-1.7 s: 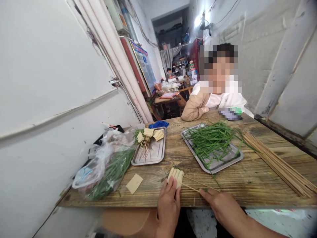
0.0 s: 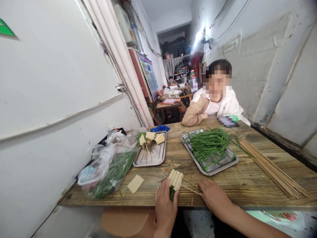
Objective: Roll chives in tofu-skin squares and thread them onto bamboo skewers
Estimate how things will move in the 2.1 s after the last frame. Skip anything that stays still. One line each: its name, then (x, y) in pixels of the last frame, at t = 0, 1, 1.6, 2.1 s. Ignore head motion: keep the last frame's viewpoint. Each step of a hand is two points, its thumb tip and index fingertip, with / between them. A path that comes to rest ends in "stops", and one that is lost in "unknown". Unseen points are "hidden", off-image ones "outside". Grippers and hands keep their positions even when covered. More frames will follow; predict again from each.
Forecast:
skewered tofu-skin chive rolls: (175, 180) (150, 157) (135, 130) hidden
bamboo skewer: (190, 190) (164, 163) (141, 137) hidden
left hand: (175, 191)/(170, 178) (154, 195)/(150, 186) (156, 193)/(153, 185) (158, 195)/(156, 186)
right hand: (206, 192)/(200, 189) (171, 165)/(172, 168) (139, 138)/(142, 140) unknown

